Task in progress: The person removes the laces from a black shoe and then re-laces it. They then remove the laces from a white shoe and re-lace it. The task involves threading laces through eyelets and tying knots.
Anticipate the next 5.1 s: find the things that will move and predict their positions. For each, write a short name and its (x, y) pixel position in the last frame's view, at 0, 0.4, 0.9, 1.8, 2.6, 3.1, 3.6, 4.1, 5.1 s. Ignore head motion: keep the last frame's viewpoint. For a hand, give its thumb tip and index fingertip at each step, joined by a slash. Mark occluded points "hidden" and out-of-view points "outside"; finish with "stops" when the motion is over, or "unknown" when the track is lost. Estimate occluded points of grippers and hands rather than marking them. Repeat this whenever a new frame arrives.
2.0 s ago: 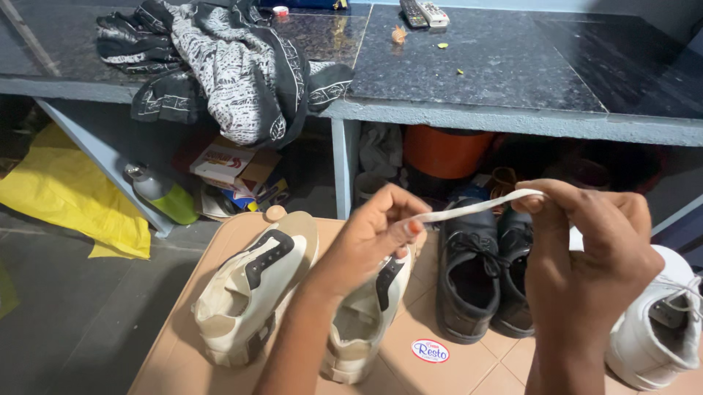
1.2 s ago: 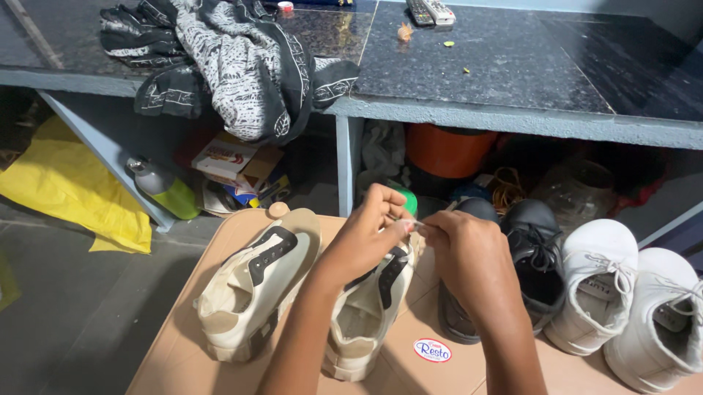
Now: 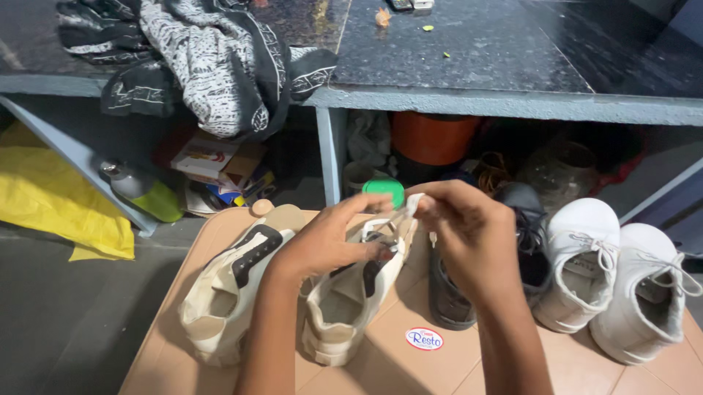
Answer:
white shoelace: (404, 219) (402, 228) (400, 222) (386, 213) (416, 216) (410, 210) (412, 225) (402, 207) (367, 169)
left hand: (381, 252)/(386, 201) (408, 217)/(422, 188) (378, 224)/(381, 226) (383, 277)/(387, 213) (387, 240)/(394, 203) (372, 194)/(377, 190) (207, 180)/(196, 155) (386, 210)/(392, 203) (306, 169)/(310, 170)
right hand: (420, 200)/(411, 194) (411, 214)/(406, 202) (437, 217)/(428, 209) (395, 206)/(398, 216) (444, 194)/(433, 203) (454, 186)/(441, 188) (459, 178)/(449, 183) (429, 210)/(421, 206) (537, 170)/(540, 161)

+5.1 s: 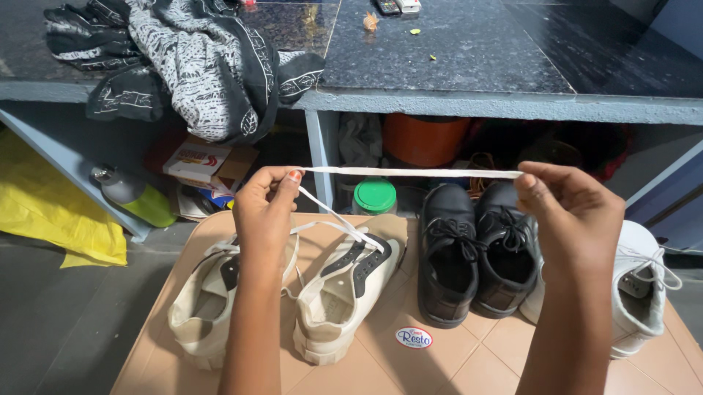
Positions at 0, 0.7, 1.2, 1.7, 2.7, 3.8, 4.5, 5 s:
white shoelace: (357, 172) (402, 260) (451, 237) (448, 237) (445, 244) (277, 241) (264, 244) (306, 224)
left hand: (296, 173)/(301, 174) (355, 243)/(352, 222) (341, 270)/(353, 240) (318, 249)/(344, 234) (342, 230)/(343, 231) (127, 181)/(128, 176) (341, 234)/(343, 240) (287, 185)/(293, 189)
right hand: (523, 171)/(525, 163) (464, 174)/(463, 162) (373, 248)/(372, 238) (371, 257)/(374, 237) (361, 256)/(364, 222) (386, 235)/(389, 217) (374, 231)/(371, 216) (378, 233)/(370, 226)

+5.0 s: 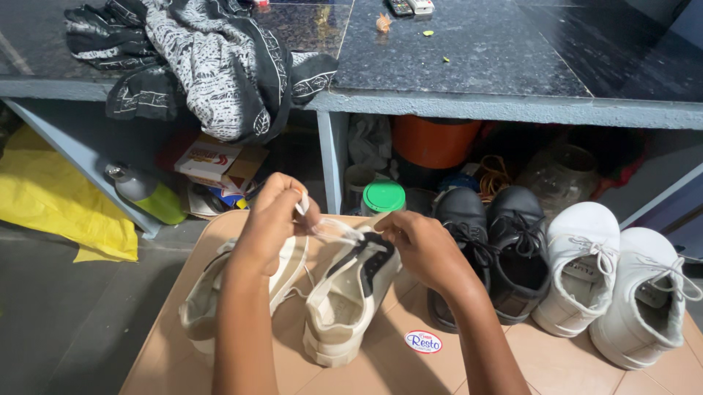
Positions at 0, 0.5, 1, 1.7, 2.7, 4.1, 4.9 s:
cream sneaker with black eyelet panel: (350, 292) (349, 292) (352, 292) (352, 292) (347, 301) (361, 302) (362, 301)
white shoelace: (319, 225) (340, 232) (340, 207) (290, 191) (364, 239) (311, 257) (409, 205)
left hand: (301, 186)/(306, 190) (329, 222)/(322, 223) (325, 180)/(340, 165) (237, 165)/(239, 139) (373, 207)/(379, 203) (372, 256)/(371, 253) (390, 214)/(395, 208)
right hand: (390, 236)/(382, 228) (389, 243)/(378, 237) (377, 236)/(377, 234) (392, 223)/(389, 225) (362, 283)/(380, 257) (386, 254)/(388, 244) (443, 200)/(443, 182)

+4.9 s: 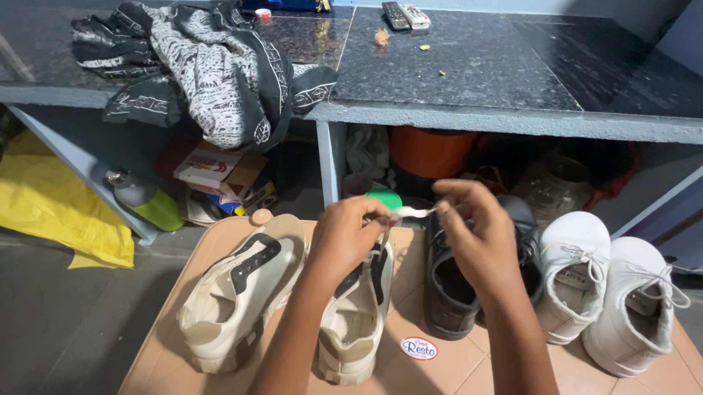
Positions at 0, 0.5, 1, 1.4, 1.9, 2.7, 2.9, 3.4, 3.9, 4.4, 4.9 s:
white shoelace: (406, 213) (426, 201) (426, 199) (428, 231) (398, 226) (403, 251) (391, 254) (351, 268) (349, 265) (358, 262) (366, 250)
left hand: (389, 221)/(393, 216) (394, 231)/(394, 211) (401, 220)/(398, 224) (400, 222)/(403, 205) (388, 200)/(406, 203) (394, 235)/(387, 236) (359, 255)/(367, 235) (349, 269)/(349, 256) (346, 271)/(348, 258) (352, 261)/(359, 258) (357, 226)/(354, 228)
right hand: (440, 208)/(440, 191) (407, 221)/(406, 213) (466, 195)/(460, 186) (460, 203)/(444, 194) (419, 253)/(413, 252) (413, 216)/(410, 213) (396, 233)/(394, 228) (374, 270)/(372, 261) (367, 271)/(372, 271) (363, 271)/(369, 267) (380, 253)/(381, 244)

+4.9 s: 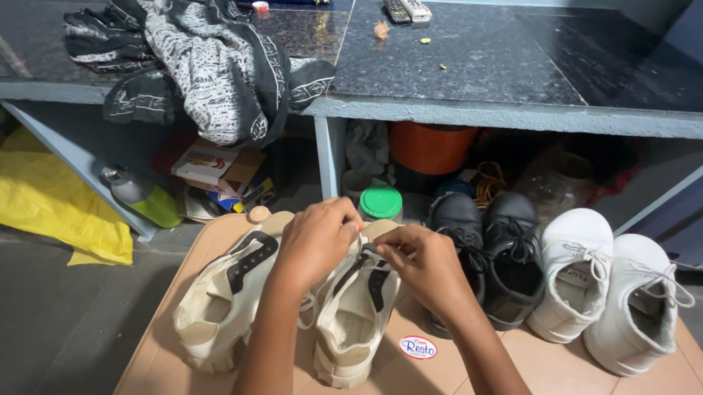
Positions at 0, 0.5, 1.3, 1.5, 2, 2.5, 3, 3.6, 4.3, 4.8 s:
white shoelace: (366, 247) (388, 261) (338, 219) (401, 235) (353, 247) (309, 276) (309, 278) (352, 238) (359, 205) (347, 204)
left hand: (357, 223)/(353, 225) (387, 213)/(380, 201) (370, 205)/(384, 189) (370, 247)/(382, 213) (340, 233)/(346, 237) (294, 242)/(324, 226) (302, 219)/(322, 212) (353, 237)/(354, 224) (308, 189)/(317, 187) (315, 198)/(328, 180)
right hand: (380, 250)/(381, 242) (388, 224)/(389, 223) (377, 228)/(379, 223) (399, 226)/(389, 217) (393, 249)/(385, 230) (384, 258)/(372, 252) (383, 256)/(372, 253) (383, 258)/(369, 251) (421, 208)/(411, 214) (386, 212)/(377, 213)

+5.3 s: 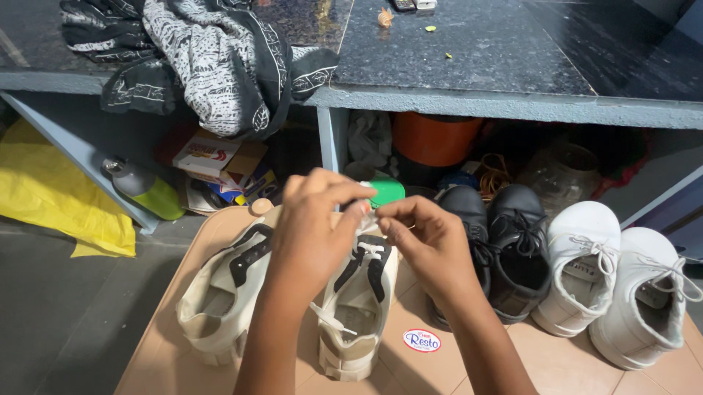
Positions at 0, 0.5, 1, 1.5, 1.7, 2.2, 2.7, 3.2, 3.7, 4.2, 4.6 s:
white shoelace: (367, 225) (377, 234) (361, 240) (364, 243) (364, 243) (365, 243) (401, 235) (407, 219) (403, 219) (428, 254) (381, 265)
left hand: (364, 201)/(368, 185) (375, 229)/(372, 226) (363, 254)/(363, 246) (367, 263)/(364, 262) (370, 265)/(367, 265) (367, 265)/(366, 259) (380, 248)/(385, 242) (389, 209)/(401, 202) (403, 199)/(406, 185) (377, 227)/(381, 199) (343, 283)/(350, 269)
right hand: (384, 223)/(380, 214) (399, 219)/(401, 221) (375, 281)/(382, 267) (391, 272)/(391, 266) (390, 271)/(390, 265) (388, 259)/(389, 258) (460, 197)/(455, 195) (479, 193)/(491, 164) (477, 193)/(475, 183) (470, 195)/(467, 189) (387, 242)/(383, 236)

